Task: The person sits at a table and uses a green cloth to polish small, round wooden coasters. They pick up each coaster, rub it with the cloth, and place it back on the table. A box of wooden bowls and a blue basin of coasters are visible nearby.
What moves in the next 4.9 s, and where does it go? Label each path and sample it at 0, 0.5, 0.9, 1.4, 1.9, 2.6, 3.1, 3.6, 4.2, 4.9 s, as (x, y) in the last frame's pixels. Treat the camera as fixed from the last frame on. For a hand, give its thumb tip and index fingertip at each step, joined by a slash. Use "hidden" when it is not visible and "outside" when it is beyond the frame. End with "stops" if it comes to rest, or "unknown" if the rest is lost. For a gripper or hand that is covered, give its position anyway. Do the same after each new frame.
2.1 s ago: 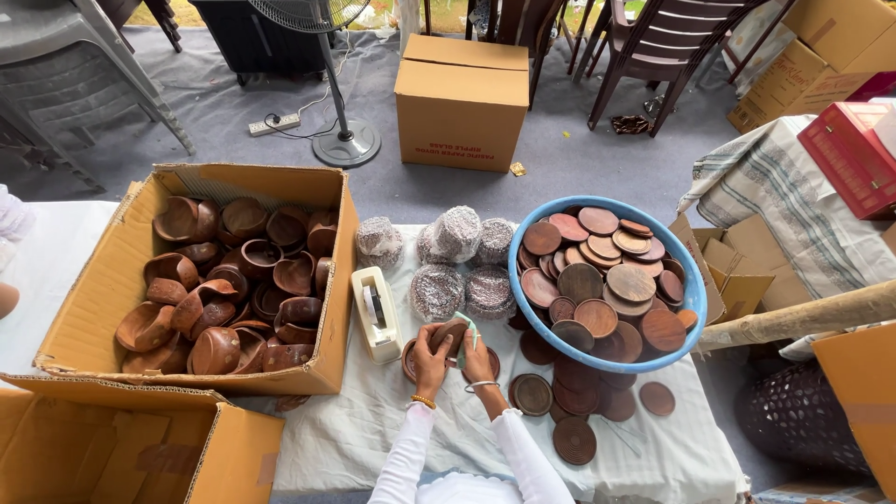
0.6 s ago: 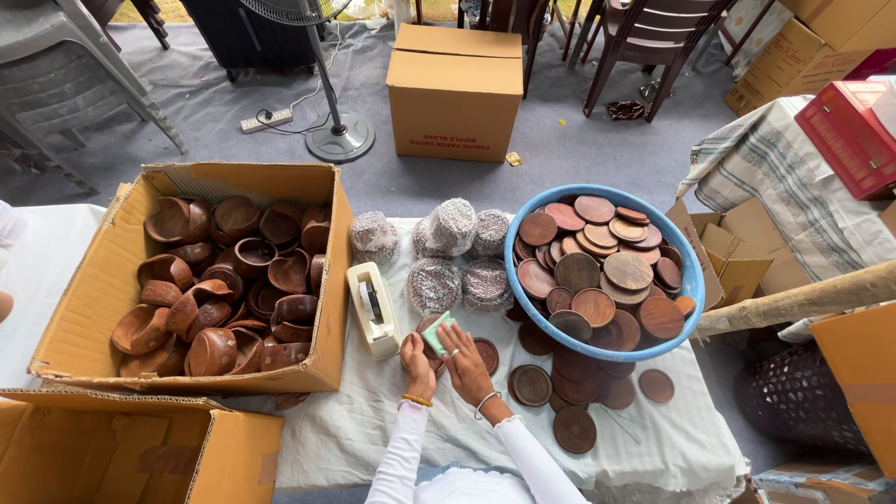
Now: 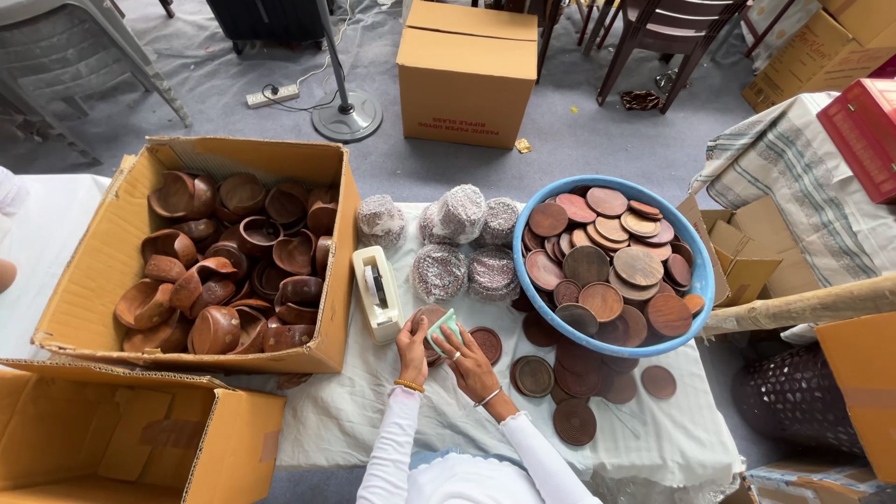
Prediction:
green cloth: (442, 332) (479, 343) (479, 345) (480, 344) (520, 351) (522, 355) (509, 354) stops
reddish round wooden coaster: (483, 346) (483, 346) (483, 346) (483, 346) (484, 342) (487, 338) (438, 337) stops
left hand: (422, 317)/(425, 310) (423, 344)/(433, 330) (430, 356)/(438, 330) (428, 364)/(438, 330) (495, 373)/(488, 326) (478, 354)/(480, 339) (434, 351)/(433, 326) (444, 365)/(438, 316) (442, 366)/(425, 308) (427, 367)/(434, 308)
right hand: (446, 360)/(433, 335) (489, 353)/(486, 337) (488, 361)/(486, 339) (489, 360)/(485, 339) (545, 343)/(540, 348) (530, 352)/(540, 352) (517, 356)/(525, 345) (514, 356)/(521, 347) stops

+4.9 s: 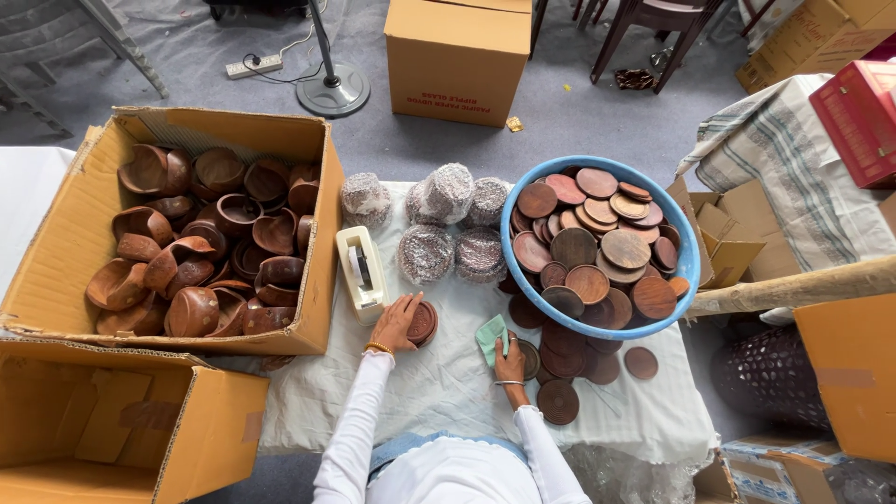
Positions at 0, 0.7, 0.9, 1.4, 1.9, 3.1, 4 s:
green cloth: (490, 336) (460, 311) (453, 297) (439, 298) (434, 304) (460, 302) (468, 305)
reddish round wooden coaster: (417, 322) (452, 294) (444, 305) hidden hidden (447, 314) (456, 319)
left hand: (413, 351)/(420, 292) (443, 285)/(456, 272) (445, 290)/(471, 284) (428, 296)/(473, 292) (426, 296)/(465, 289) (434, 295)/(459, 287) (447, 299)/(455, 288)
right hand: (498, 337)/(504, 326) (454, 320)/(464, 289) (447, 321)/(451, 291) (440, 314)/(435, 291) (441, 319)/(431, 296) (455, 307)/(460, 294) (457, 310)/(465, 299)

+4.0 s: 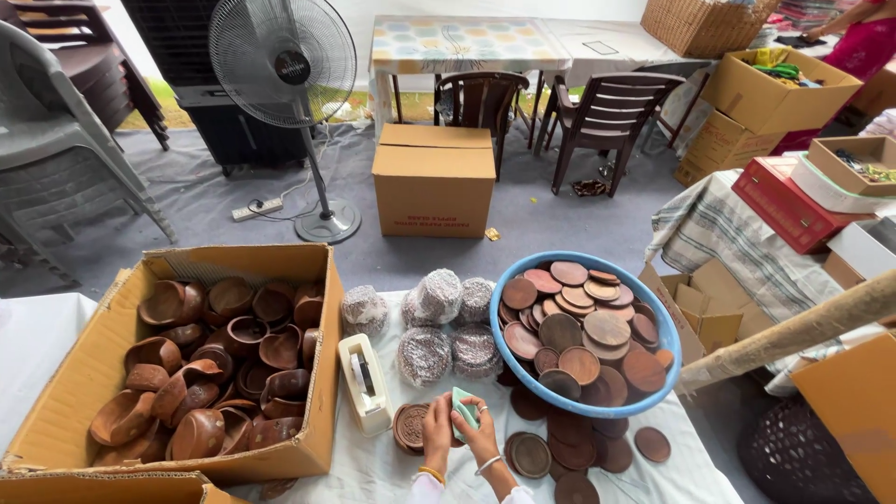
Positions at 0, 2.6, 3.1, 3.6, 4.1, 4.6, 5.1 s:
green cloth: (463, 406) (475, 434) (477, 438) (485, 409) (459, 414) (442, 417) (438, 408)
reddish round wooden coaster: (454, 423) (459, 443) (460, 443) (469, 420) (444, 419) (438, 416) (446, 415)
right hand: (454, 413)/(461, 401) (464, 430)/(472, 421) (467, 429)/(474, 422) (479, 409)/(486, 398) (449, 425)/(456, 413) (436, 433)/(439, 418) (435, 428)/(433, 401)

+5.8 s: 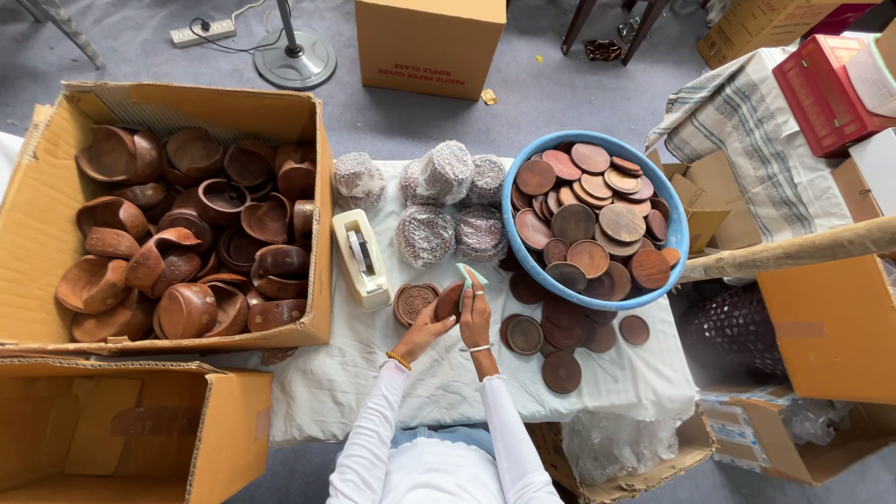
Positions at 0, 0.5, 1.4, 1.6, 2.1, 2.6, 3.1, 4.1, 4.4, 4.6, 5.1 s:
green cloth: (469, 279) (457, 295) (456, 302) (449, 305) (446, 307) (447, 301) (464, 304) (450, 307) (453, 307) (460, 305) (446, 300)
reddish round wooden coaster: (449, 301) (441, 313) (439, 314) (443, 312) (440, 309) (438, 307) (444, 311) (434, 322) stops
left hand: (454, 317)/(456, 289) (437, 320)/(443, 303) (442, 321)/(437, 307) (439, 313)/(437, 299) (438, 312)/(435, 308) (442, 309)/(441, 304) (439, 319)/(440, 309) (442, 325)/(434, 315) (443, 330)/(441, 315) (442, 320)/(435, 305) (444, 329)/(441, 311)
right hand: (468, 288)/(466, 268) (460, 304)/(455, 287) (455, 314)/(452, 295) (449, 322)/(444, 306) (448, 322)/(441, 308) (449, 316)/(447, 298) (459, 312)/(462, 298) (450, 315)/(452, 302) (455, 318)/(456, 302) (457, 312)/(460, 298) (454, 310)/(446, 297)

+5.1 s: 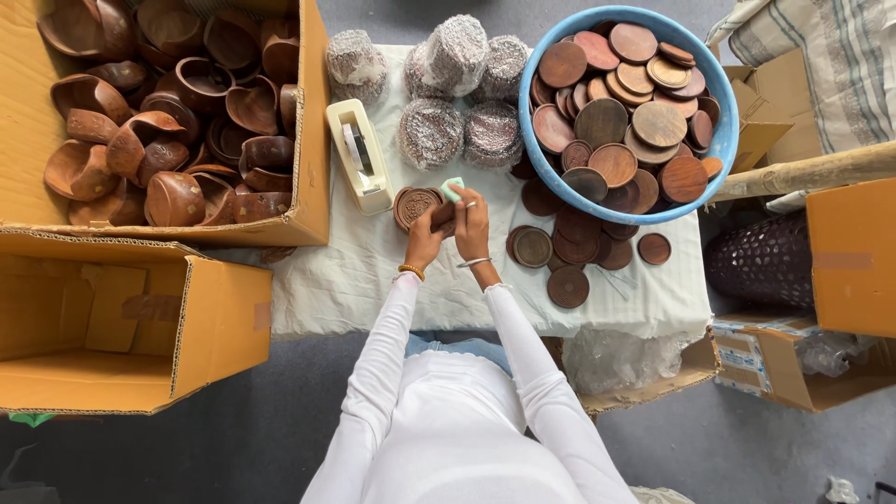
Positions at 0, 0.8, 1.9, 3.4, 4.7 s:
green cloth: (452, 189) (471, 189) (459, 180) (442, 192) (448, 206)
reddish round wooden coaster: (442, 214) (450, 189) (445, 205) (431, 195) (436, 212)
left hand: (449, 222)/(447, 204) (456, 196)/(450, 184) (441, 210)/(447, 197) (410, 199)/(433, 193) (424, 204)/(437, 202)
right hand: (460, 200)/(452, 186) (471, 189)/(470, 174) (461, 201)/(460, 176) (435, 221)/(432, 205) (446, 214)/(443, 196)

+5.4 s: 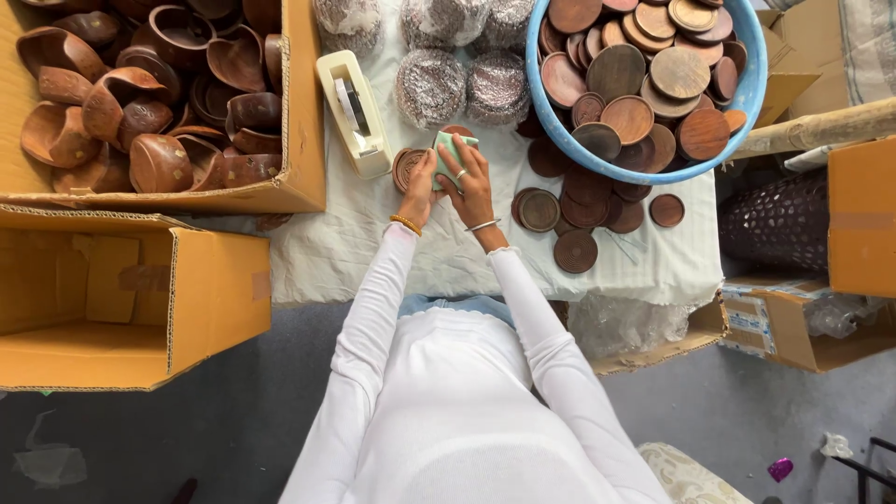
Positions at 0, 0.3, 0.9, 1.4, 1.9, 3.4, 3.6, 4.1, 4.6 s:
green cloth: (451, 151) (439, 164) (454, 144) (440, 158) (452, 144) (450, 149) (470, 141) (470, 142) (441, 151)
reddish round wooden coaster: (452, 143) (441, 155) (437, 166) (433, 171) (438, 167) (440, 142) (445, 153) (441, 152) (438, 169)
left hand: (428, 148)/(445, 146) (413, 152)/(430, 152) (404, 147)/(441, 144) (416, 159)/(437, 155) (415, 155)/(439, 153) (420, 144)/(439, 133) stops
right hand: (439, 175)/(440, 146) (444, 174)/(434, 162) (451, 156)/(453, 137) (447, 178)/(439, 149) (452, 156)/(445, 135) (451, 170)/(439, 149) (469, 158)/(463, 136) (467, 159)/(458, 139) (447, 180)/(428, 159)

